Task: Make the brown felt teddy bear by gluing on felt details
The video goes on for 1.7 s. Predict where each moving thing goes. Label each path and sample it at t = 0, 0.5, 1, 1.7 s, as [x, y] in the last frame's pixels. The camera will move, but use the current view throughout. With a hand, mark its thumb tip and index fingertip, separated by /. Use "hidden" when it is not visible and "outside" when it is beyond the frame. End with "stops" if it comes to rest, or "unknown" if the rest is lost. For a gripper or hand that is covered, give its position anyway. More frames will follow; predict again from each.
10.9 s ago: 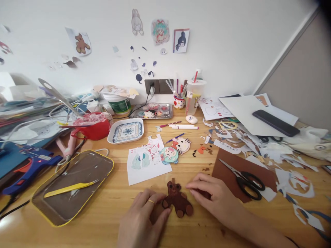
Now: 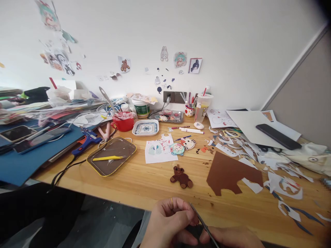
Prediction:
black-handled scissors: hidden hidden [253, 216] [245, 169]
left hand: [197, 211]/[193, 218] [198, 212]/[192, 217] [197, 213]/[190, 216] [188, 190]/[183, 192]

